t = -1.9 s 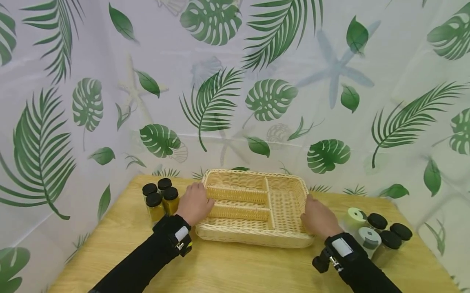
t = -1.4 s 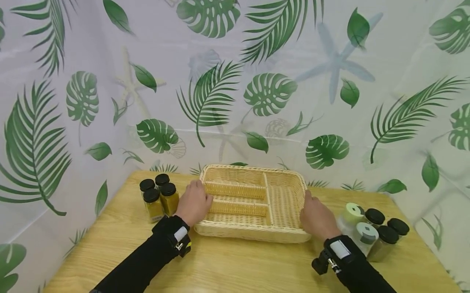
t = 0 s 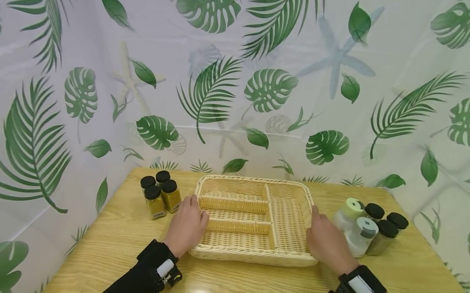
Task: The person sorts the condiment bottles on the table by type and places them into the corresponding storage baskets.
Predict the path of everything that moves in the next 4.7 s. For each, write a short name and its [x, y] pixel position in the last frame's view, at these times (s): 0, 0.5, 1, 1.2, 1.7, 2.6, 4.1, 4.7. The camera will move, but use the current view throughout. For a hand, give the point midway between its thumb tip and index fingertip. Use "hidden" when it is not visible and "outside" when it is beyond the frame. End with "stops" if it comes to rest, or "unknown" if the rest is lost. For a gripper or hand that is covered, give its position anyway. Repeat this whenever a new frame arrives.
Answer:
woven wicker basket with dividers: [255, 221] [254, 228] [254, 232] stops
black-lidded jar of brown spice: [372, 214] [372, 214] [372, 214] [372, 214] [372, 214] hidden [371, 207] [377, 187]
left hand: [210, 198] [208, 203] [205, 206] [208, 207] stops
right hand: [314, 211] [313, 217] [312, 219] [314, 221] [313, 220] [354, 202] [368, 201] [378, 175]

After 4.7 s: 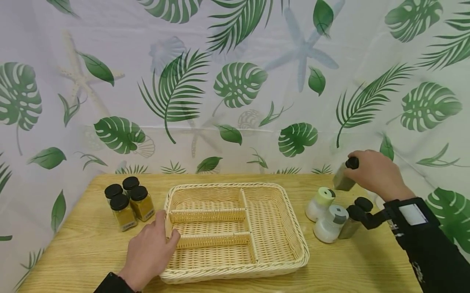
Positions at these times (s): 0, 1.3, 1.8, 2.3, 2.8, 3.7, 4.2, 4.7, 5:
black-lidded jar of brown spice: [345, 175] [247, 184] [224, 187] [206, 193] [189, 196] stops
right hand: [345, 163] [251, 174] [229, 177] [212, 184] [196, 187] [194, 184] [209, 184] [245, 186] [266, 182]

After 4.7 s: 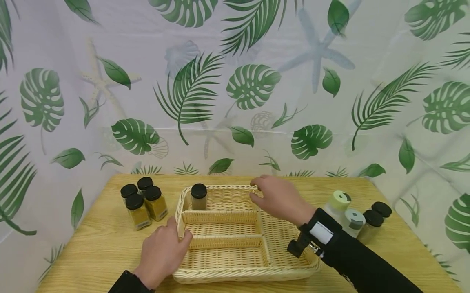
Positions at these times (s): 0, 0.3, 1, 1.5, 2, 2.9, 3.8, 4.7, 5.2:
black-lidded jar of brown spice: [380, 212] [380, 212] [380, 212] [380, 212] [380, 212] [380, 212] [379, 201] [369, 184] [343, 176]
right hand: [257, 188] [279, 185] [314, 183] [339, 184] [357, 190] [371, 201] [371, 198] [363, 171] [340, 165]

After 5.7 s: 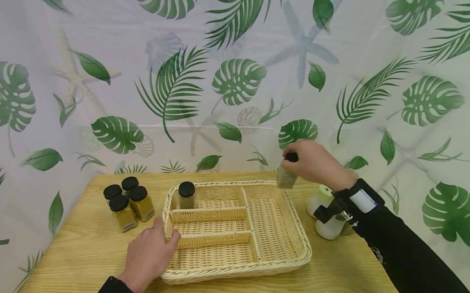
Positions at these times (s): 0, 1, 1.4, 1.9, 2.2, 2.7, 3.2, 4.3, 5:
black-lidded jar of brown spice: [288, 171] [231, 184] [221, 193] [217, 194] stops
right hand: [287, 159] [233, 175] [223, 183] [219, 186] [216, 187] [215, 189] [220, 183] [292, 175] [339, 187]

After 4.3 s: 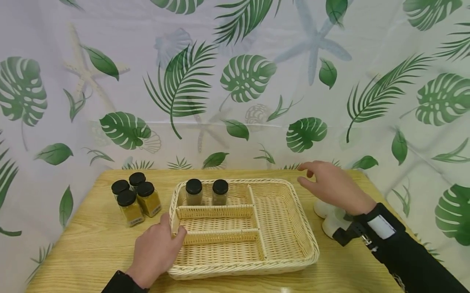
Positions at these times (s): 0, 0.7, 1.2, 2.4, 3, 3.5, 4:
black-lidded jar of brown spice: [363, 219] [363, 219] [362, 219] [369, 208] [373, 187] [356, 181] [330, 180]
right hand: [300, 174] [348, 188] [357, 204] [364, 195] [369, 175] [353, 169] [328, 169]

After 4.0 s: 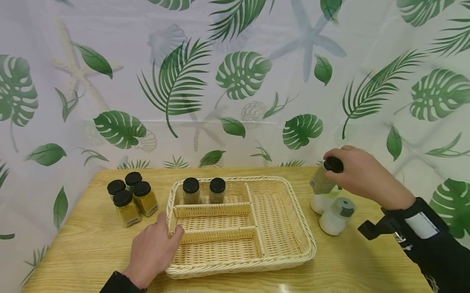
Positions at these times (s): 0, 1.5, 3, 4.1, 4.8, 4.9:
black-lidded jar of brown spice: [326, 176] [246, 180] [239, 190] stops
right hand: [324, 165] [251, 171] [243, 185] [294, 175] [320, 176] [322, 176]

